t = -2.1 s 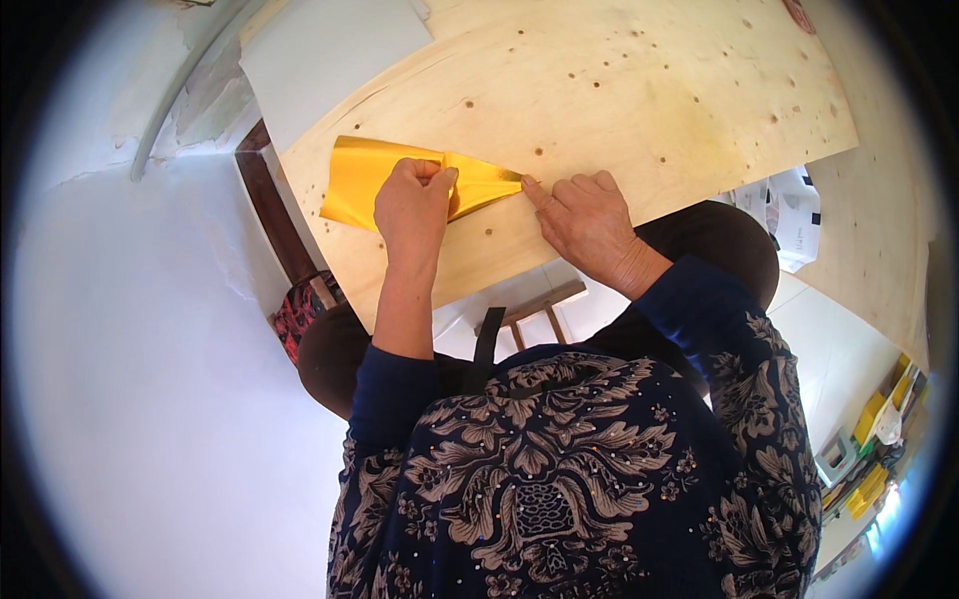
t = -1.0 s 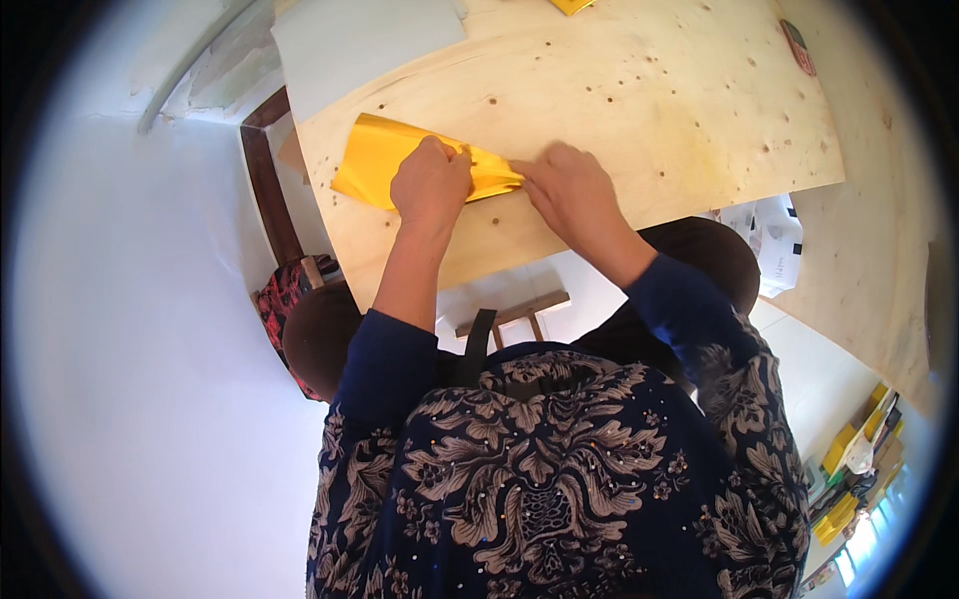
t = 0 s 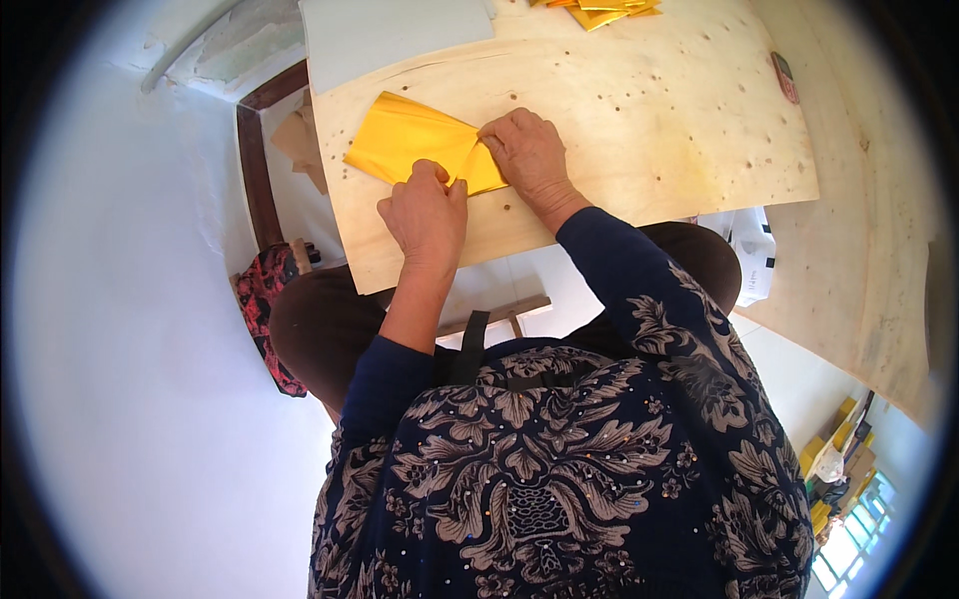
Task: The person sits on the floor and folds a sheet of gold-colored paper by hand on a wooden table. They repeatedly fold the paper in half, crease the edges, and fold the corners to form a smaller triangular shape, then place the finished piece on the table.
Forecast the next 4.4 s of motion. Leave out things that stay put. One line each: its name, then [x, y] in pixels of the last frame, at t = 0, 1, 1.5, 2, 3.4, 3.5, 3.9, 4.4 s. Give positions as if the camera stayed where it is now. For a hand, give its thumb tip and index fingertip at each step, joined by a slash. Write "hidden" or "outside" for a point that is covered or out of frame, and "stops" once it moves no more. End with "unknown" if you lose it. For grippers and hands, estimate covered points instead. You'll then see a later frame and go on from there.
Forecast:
gold foil paper sheet: [424, 145] [424, 149] [428, 147] [432, 143] [449, 228] [445, 239] [488, 259] [455, 180]
left hand: [456, 188]/[439, 179] [477, 240]/[455, 195] [516, 236]/[489, 182] [479, 239]/[455, 195] [430, 247]/[431, 250] [421, 255]/[410, 255] [411, 236]/[396, 222] [331, 170]/[325, 164]
right hand: [485, 139]/[486, 134] [482, 142]/[489, 136] [481, 141]/[487, 136] [482, 133]/[495, 122] [491, 251]/[511, 228] [493, 264]/[518, 221] [471, 212]/[481, 194] [442, 128]/[455, 127]

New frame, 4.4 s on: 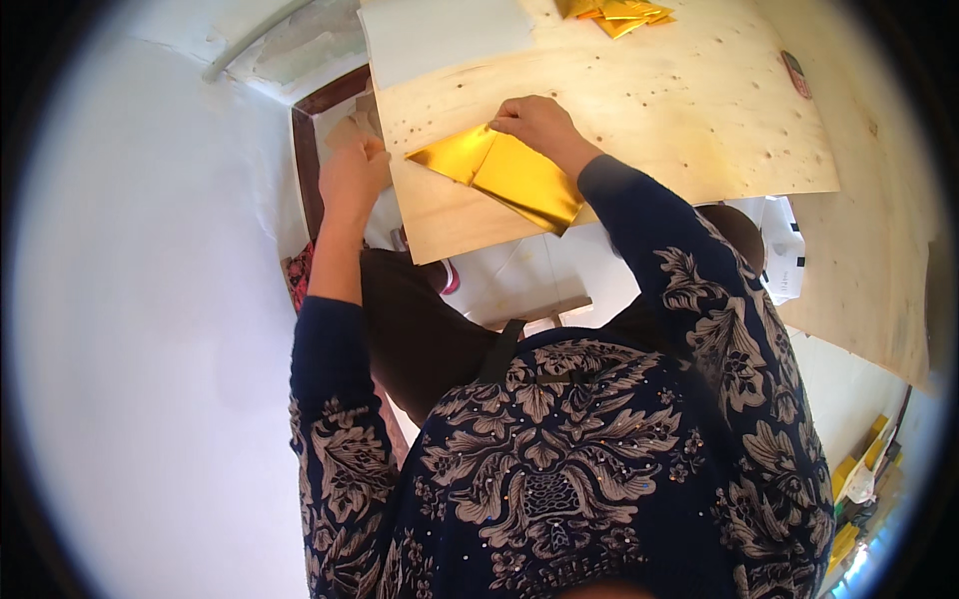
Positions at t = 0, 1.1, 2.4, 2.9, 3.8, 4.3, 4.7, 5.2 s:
gold foil paper sheet: [502, 172] [499, 175] [513, 166] [510, 163] [515, 162] stops
left hand: [390, 159]/[385, 154] [482, 224]/[472, 182] [547, 200]/[541, 193] [524, 166]/[514, 177] [535, 159]/[523, 167] stops
right hand: [490, 126]/[501, 126] [497, 140]/[502, 122] [577, 201]/[577, 188] [595, 192]/[592, 167] [591, 219]/[587, 193] [597, 213]/[595, 187] stops

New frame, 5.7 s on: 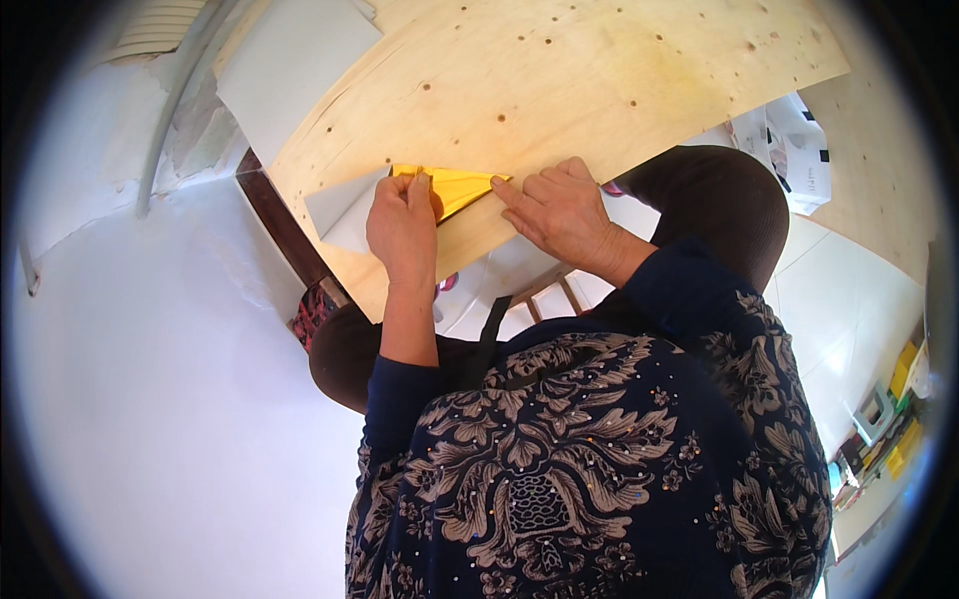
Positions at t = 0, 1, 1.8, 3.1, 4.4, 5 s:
gold foil paper sheet: [405, 198] [404, 198] [405, 199] [407, 198] [390, 199] [385, 206]
left hand: [418, 177]/[414, 192] [416, 177]/[414, 192] [425, 173]/[415, 190] [423, 172]/[412, 188] [455, 204]/[426, 178] [445, 270]/[411, 247]
right hand: [512, 214]/[498, 184] [513, 213]/[502, 185] [515, 213]/[498, 182] [523, 208]/[506, 183] [439, 169]/[431, 164] [428, 172]/[424, 166]

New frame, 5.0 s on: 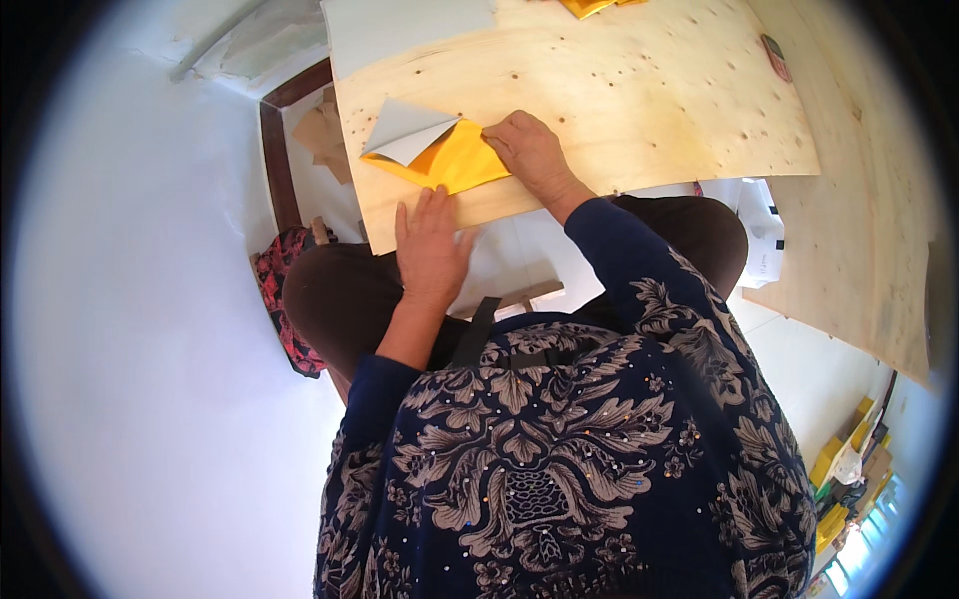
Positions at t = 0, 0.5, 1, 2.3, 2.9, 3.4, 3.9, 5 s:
gold foil paper sheet: [439, 151] [432, 151] [430, 151] [450, 151] [487, 197] [473, 253] [504, 247] [517, 163]
left hand: [463, 231]/[443, 197] [447, 187]/[439, 172] [494, 227]/[464, 181] [498, 227]/[469, 178] [507, 257]/[499, 220] [482, 247]/[466, 201] [482, 220]/[473, 217] [424, 231]/[421, 142]
right hand: [489, 140]/[488, 134] [486, 141]/[485, 136] [480, 137]/[479, 129] [577, 169]/[573, 170] [529, 209]/[525, 215] [534, 244]/[539, 233] [591, 177]/[560, 164] [551, 173]/[519, 169]

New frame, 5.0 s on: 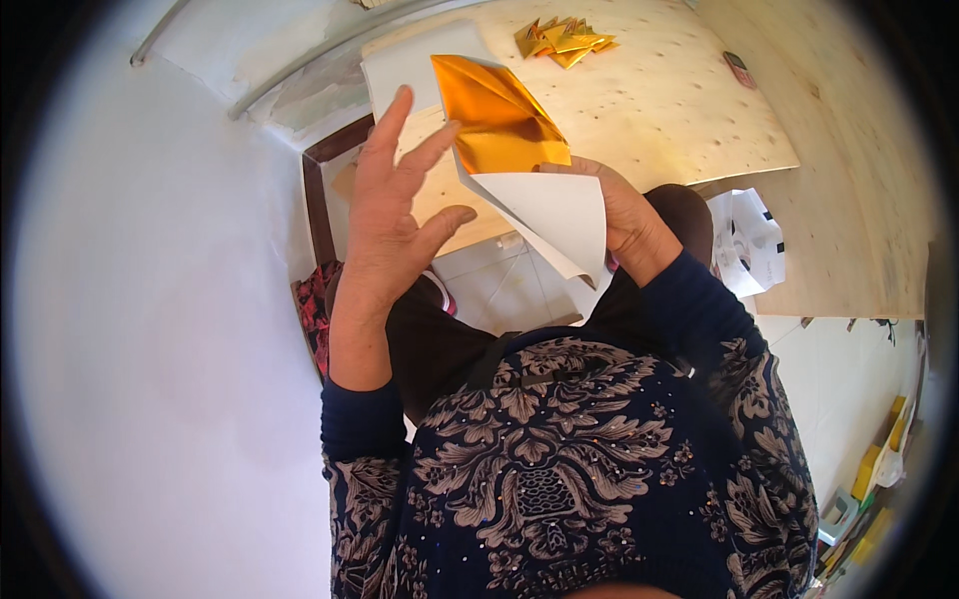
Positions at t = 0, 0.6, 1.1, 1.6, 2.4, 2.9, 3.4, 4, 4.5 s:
gold foil paper sheet: [521, 162] [485, 131] [487, 152] [496, 135] [553, 130] [535, 118] [481, 134] [477, 164] [476, 165]
left hand: [456, 205]/[455, 130] [481, 162]/[475, 145] [487, 189]/[479, 161] [499, 152]/[479, 131] [539, 122]/[524, 116] [494, 131]/[484, 119] [463, 166]/[469, 157] [478, 215]/[474, 196] [479, 204]/[474, 201]
right hand: [546, 165]/[524, 169] [519, 103]/[516, 99] [533, 168]/[534, 154] [531, 132]/[532, 133] [560, 105]/[559, 110] [557, 85]/[558, 98] [537, 175]/[533, 165] [524, 185]/[528, 182] [518, 168]/[524, 172]

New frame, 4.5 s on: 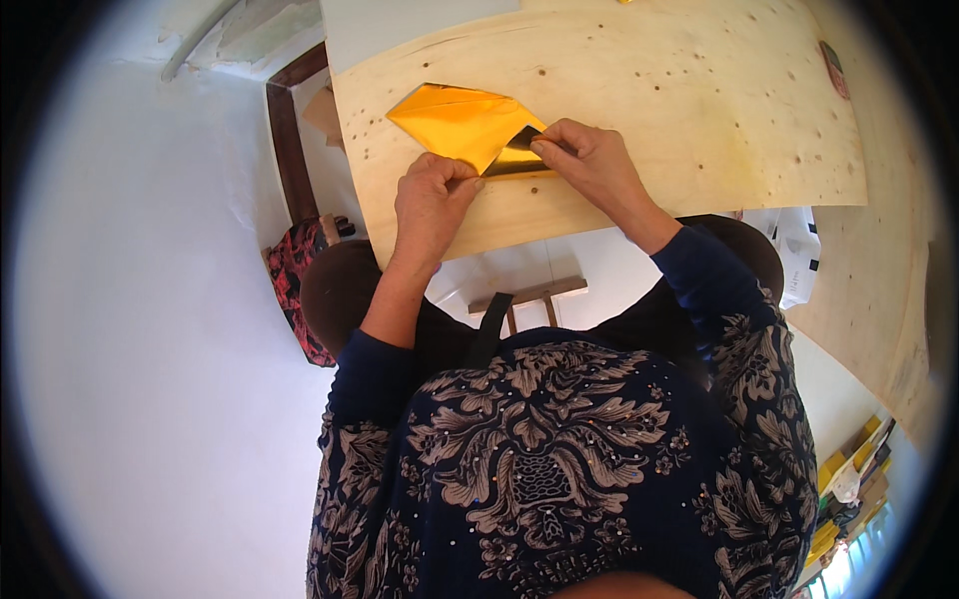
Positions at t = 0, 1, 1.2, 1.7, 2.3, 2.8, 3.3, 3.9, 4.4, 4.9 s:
gold foil paper sheet: [475, 130] [496, 135] [497, 136] [498, 135] [491, 132] [488, 132] [488, 129] [475, 120] stops
left hand: [477, 184]/[470, 177] [524, 129]/[520, 136] [528, 136]/[523, 142] [525, 130]/[519, 137] [523, 127]/[517, 131] [524, 121]/[508, 128] [531, 123]/[503, 119] [476, 128]/[473, 130] [501, 193]/[488, 152] [517, 213]/[484, 166]
right hand: [537, 144]/[544, 146] [627, 196]/[629, 176] [596, 219]/[595, 196] [587, 216]/[582, 178] [586, 214]/[586, 181] [585, 211]/[585, 185] [582, 199]/[580, 179] [538, 143]/[530, 136] [535, 143]/[530, 123] [534, 141]/[531, 120]

